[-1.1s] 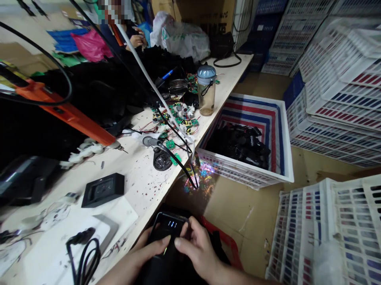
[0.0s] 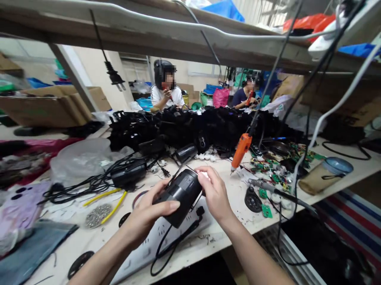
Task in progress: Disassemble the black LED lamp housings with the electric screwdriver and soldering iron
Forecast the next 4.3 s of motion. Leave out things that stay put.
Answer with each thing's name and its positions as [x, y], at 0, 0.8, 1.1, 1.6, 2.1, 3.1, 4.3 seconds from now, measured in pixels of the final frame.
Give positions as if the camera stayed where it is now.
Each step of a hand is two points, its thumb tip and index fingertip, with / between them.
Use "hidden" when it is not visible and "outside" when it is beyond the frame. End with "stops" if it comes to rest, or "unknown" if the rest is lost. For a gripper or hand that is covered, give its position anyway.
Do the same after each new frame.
orange electric screwdriver: [241, 150] [227, 152] [211, 161] [205, 165] [199, 170] [195, 155] [171, 158]
left hand: [177, 199]/[177, 180] [173, 194]/[177, 181] [177, 198]/[180, 185] [178, 201]/[181, 184] [178, 201]/[181, 183] [176, 202]/[175, 184] [177, 203]/[173, 187]
right hand: [200, 176]/[195, 173] [217, 152]/[225, 143] [216, 157]/[204, 148] [219, 159]/[188, 155] [214, 164]/[181, 167] [200, 149]/[180, 156] [179, 146]/[155, 160]

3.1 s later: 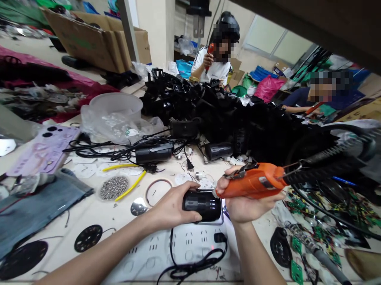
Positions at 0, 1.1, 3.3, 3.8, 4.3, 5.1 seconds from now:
black LED lamp housing with power cord: [202, 206] [195, 206] hidden hidden [196, 217] [180, 231]
orange electric screwdriver: [251, 182] [221, 176] hidden hidden [354, 271] [354, 271]
right hand: [283, 195]/[230, 173] [255, 180]/[200, 172] unknown

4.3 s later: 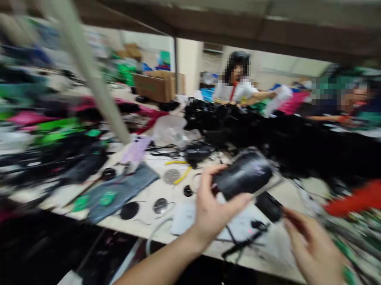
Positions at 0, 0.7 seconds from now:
black LED lamp housing with power cord: [244, 176] [226, 205]
left hand: [253, 197]/[228, 171] [225, 211]/[212, 195]

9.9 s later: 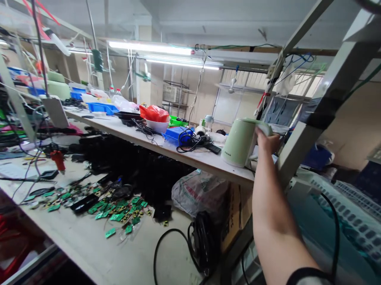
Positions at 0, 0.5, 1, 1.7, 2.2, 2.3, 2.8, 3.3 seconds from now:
translucent brown water bottle: hidden hidden [109, 274] [135, 275] [135, 274] [134, 273] [142, 270] [144, 268]
light green electric kettle: [241, 142] [245, 121] [204, 196] [181, 266] [180, 264] [179, 265] [181, 266] [180, 263]
right hand: [256, 130]/[267, 134] [265, 109]/[268, 116] [225, 170]/[234, 177] [183, 243]/[197, 235] [183, 242]/[196, 235] [182, 243]/[195, 235] [182, 246]/[195, 239] [182, 243]/[195, 237]

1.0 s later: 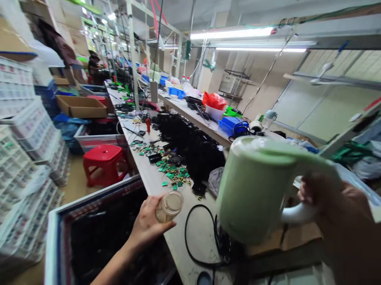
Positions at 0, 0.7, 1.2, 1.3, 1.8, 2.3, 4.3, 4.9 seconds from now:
translucent brown water bottle: [168, 207] [181, 219] [181, 218] [181, 218] [185, 219] [186, 218] [176, 242] [189, 232]
light green electric kettle: [259, 190] [222, 236] [220, 233] [219, 233] [220, 236] [221, 233] hidden [230, 243]
left hand: [173, 220]/[167, 198] [179, 235]/[181, 207] [177, 233]/[180, 206] [177, 233]/[181, 207] [182, 233]/[185, 209] [181, 234]/[185, 209] [181, 270]/[182, 231] [191, 254]/[189, 218]
right hand: [300, 174]/[309, 187] [228, 220]/[240, 221] [227, 219]/[238, 220] stops

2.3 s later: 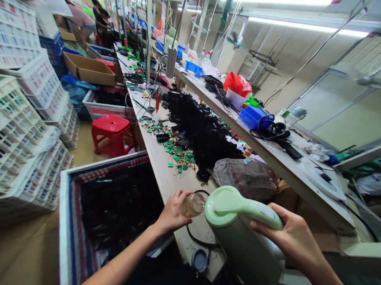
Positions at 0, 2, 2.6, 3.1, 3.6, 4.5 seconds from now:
translucent brown water bottle: [194, 205] [188, 230] [199, 221] [202, 224] [204, 227] [205, 227]
light green electric kettle: [240, 234] hidden [252, 247] [256, 247] [258, 249] [260, 247]
left hand: [189, 219]/[194, 196] [194, 260]/[193, 219] [200, 241]/[199, 207] [203, 246]/[202, 209] [205, 249]/[204, 211] [203, 249]/[204, 212]

